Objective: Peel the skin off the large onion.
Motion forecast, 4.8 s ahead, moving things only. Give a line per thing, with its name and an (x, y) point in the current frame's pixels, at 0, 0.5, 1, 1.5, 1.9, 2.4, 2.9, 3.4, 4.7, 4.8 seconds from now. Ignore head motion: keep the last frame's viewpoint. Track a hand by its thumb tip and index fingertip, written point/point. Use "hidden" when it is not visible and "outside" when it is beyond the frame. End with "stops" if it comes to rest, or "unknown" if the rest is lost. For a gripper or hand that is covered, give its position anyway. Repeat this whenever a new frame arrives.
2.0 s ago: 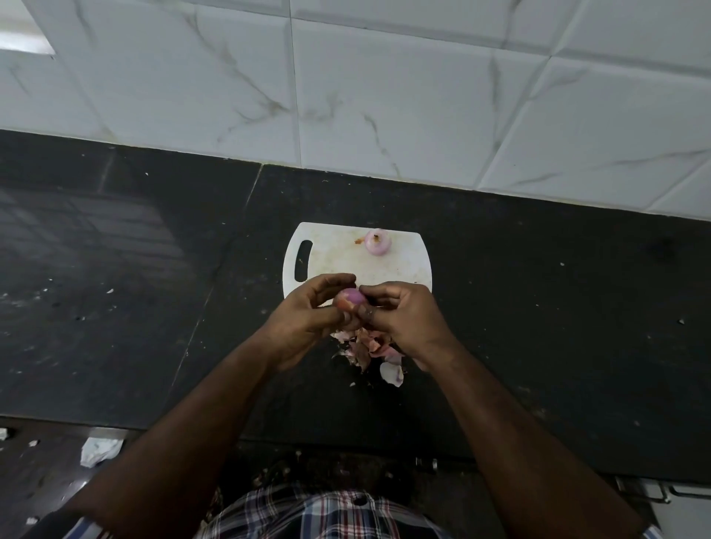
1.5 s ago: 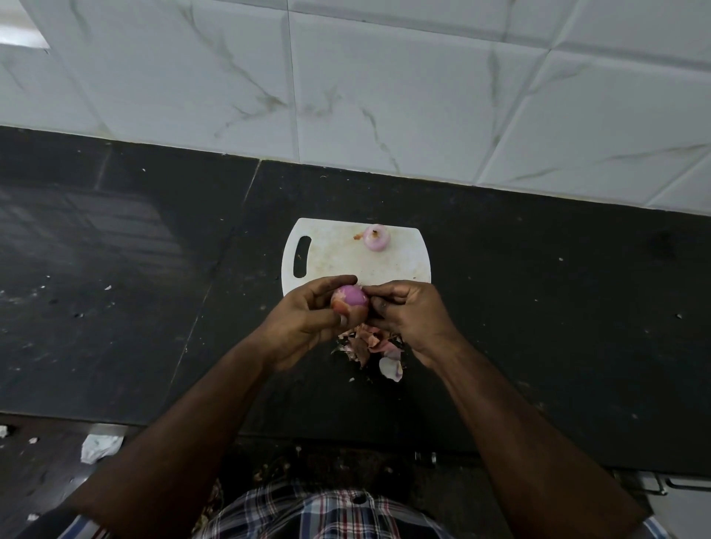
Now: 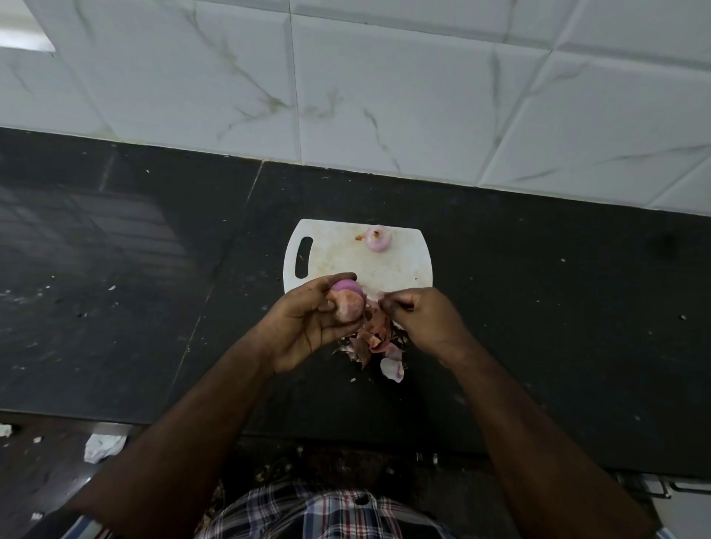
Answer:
large red onion: (347, 300) (355, 297) (356, 292) (360, 293) (359, 297) (360, 299) (362, 297) (346, 287) (362, 292) (361, 294)
left hand: (336, 310)/(358, 283) (355, 314)/(357, 279) (364, 304)/(359, 273) (365, 298)/(366, 278) (355, 280)/(368, 279) (359, 285)/(369, 278) (367, 305)/(373, 281) (341, 302)/(349, 273) (366, 315)/(368, 277) (364, 316)/(368, 279)
right hand: (382, 302)/(376, 298) (368, 295)/(359, 278) (372, 284)/(370, 277) (379, 277)/(374, 270) (376, 295)/(366, 279) (380, 280)/(374, 276) (388, 283)/(378, 278) (389, 290)/(389, 299) (380, 275)/(380, 281) (380, 278)/(380, 282)

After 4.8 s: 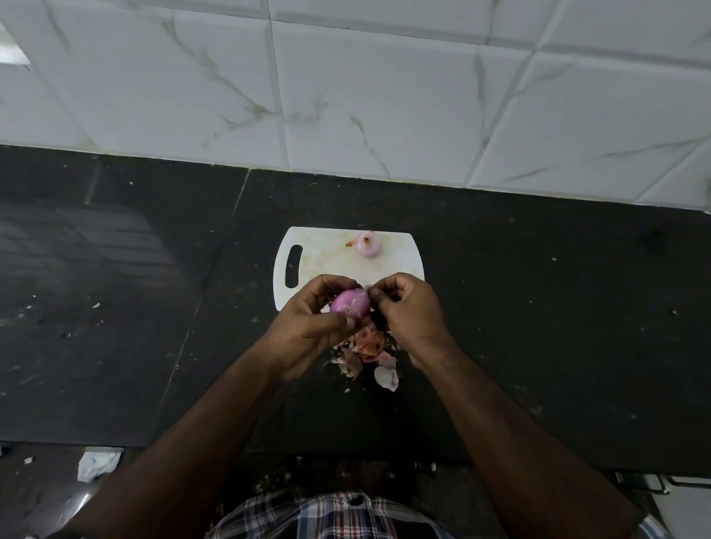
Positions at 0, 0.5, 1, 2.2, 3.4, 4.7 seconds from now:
large red onion: (351, 304) (331, 297) (343, 308) (340, 302) (336, 311) (339, 309)
left hand: (354, 328)/(358, 289) (334, 316)/(336, 278) (351, 330)/(354, 290) (336, 321)/(344, 284) (332, 316)/(346, 293) (334, 314)/(346, 289)
right hand: (371, 288)/(371, 291) (366, 291)/(363, 293) (349, 310)/(352, 288) (382, 303)/(373, 299) (341, 304)/(346, 290) (361, 298)/(349, 293)

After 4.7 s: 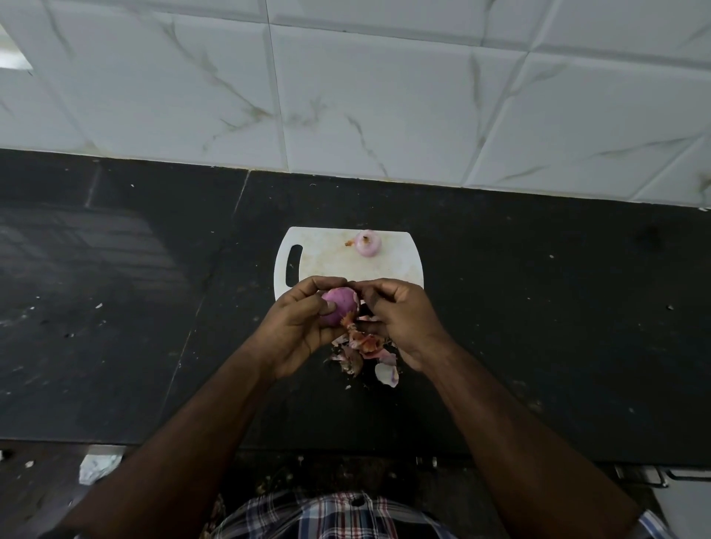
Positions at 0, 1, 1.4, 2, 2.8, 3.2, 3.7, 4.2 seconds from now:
large red onion: (339, 306) (340, 304) (329, 295) (347, 297) (343, 291) stops
left hand: (334, 310)/(346, 285) (341, 296)/(347, 285) (321, 277)/(338, 275) (338, 291)/(352, 279) (340, 287)/(346, 274) (343, 285)/(344, 270) stops
right hand: (361, 294)/(349, 290) (364, 290)/(358, 280) (369, 299)/(369, 303) (355, 301)/(352, 286) (360, 288)/(347, 279) stops

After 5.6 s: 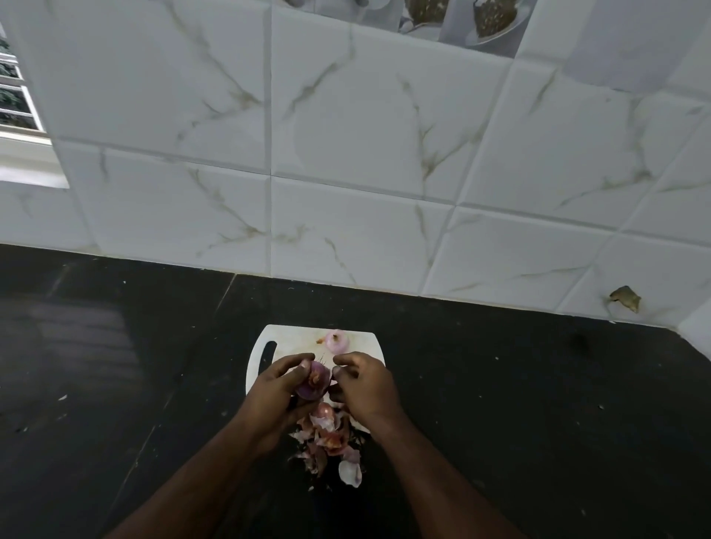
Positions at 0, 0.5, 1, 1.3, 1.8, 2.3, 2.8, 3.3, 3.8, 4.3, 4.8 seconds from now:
large red onion: (312, 380) (308, 386) (306, 387) (300, 377) (296, 371) (300, 376) (306, 371) (293, 369) (296, 381) (292, 379) (307, 369)
left hand: (310, 366)/(319, 360) (295, 369)/(313, 366) (296, 372)/(316, 378) (284, 354)/(310, 368) (289, 356)/(311, 375) (298, 349)/(312, 372) (316, 358)/(316, 364) (288, 347)/(294, 372) (293, 359)/(306, 385) (289, 355)/(305, 383) (294, 347)/(317, 368)
right hand: (335, 371)/(334, 360) (337, 379)/(339, 366) (341, 393)/(343, 388) (335, 372)/(333, 359) (315, 375)/(317, 352) (319, 371)/(319, 377) (323, 379)/(325, 387) (330, 392)/(326, 399) (319, 413)/(317, 398) (325, 377)/(324, 363) (321, 357)/(319, 365)

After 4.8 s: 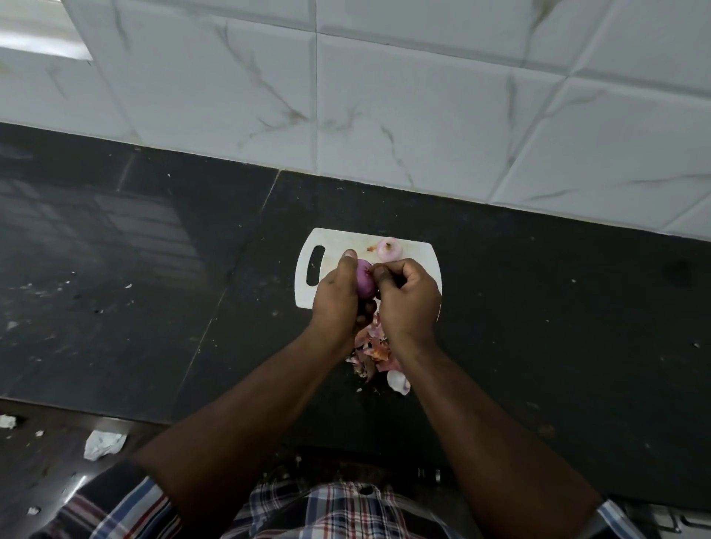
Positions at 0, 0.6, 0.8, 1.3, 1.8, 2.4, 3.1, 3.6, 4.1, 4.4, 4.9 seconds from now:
large red onion: (362, 279) (354, 279) (351, 283) (358, 284) (355, 285) (351, 287) (354, 289) (357, 293) (358, 293) (359, 294) (345, 291)
left hand: (349, 253)/(374, 278) (338, 250)/(363, 270) (339, 256)/(360, 276) (345, 259)/(363, 290) (342, 258)/(363, 278) (347, 260)/(353, 290) (355, 270)/(357, 291) (356, 274)/(365, 282) (356, 272)/(367, 263) (354, 269)/(371, 276) (339, 264)/(354, 292)
right hand: (379, 267)/(377, 275) (404, 266)/(396, 270) (387, 312)/(370, 293) (374, 274)/(367, 277) (378, 302)/(374, 277) (363, 294)/(374, 313) (365, 300)/(369, 317) (372, 287)/(368, 289) (374, 287)/(372, 294) (370, 284)/(370, 314) (368, 308)/(366, 311)

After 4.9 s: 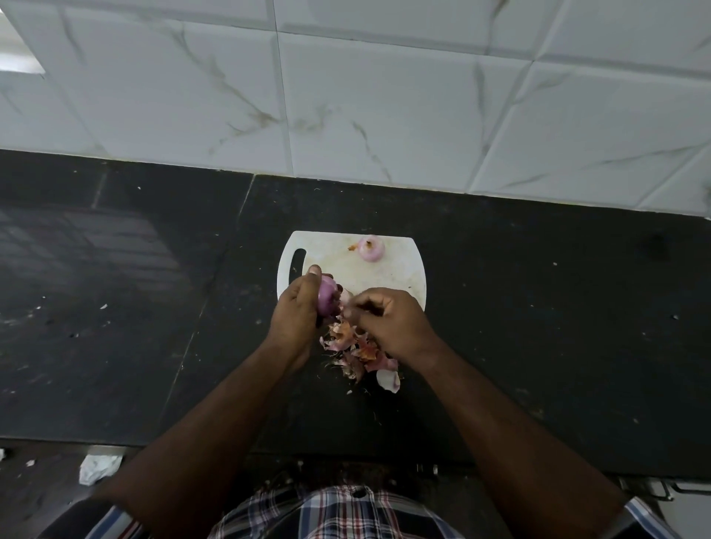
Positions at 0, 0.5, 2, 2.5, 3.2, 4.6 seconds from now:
large red onion: (325, 295) (347, 291) (341, 288) (343, 289) (351, 294) (356, 305)
left hand: (317, 268)/(334, 294) (336, 262)/(353, 285) (333, 285)/(344, 270) (349, 308)/(346, 271) (357, 316)/(355, 270) (359, 330)/(370, 285)
right hand: (349, 310)/(348, 313) (363, 278)/(358, 287) (340, 289)/(345, 274) (350, 292)/(355, 273) (362, 298)/(359, 282) (372, 306)/(366, 288)

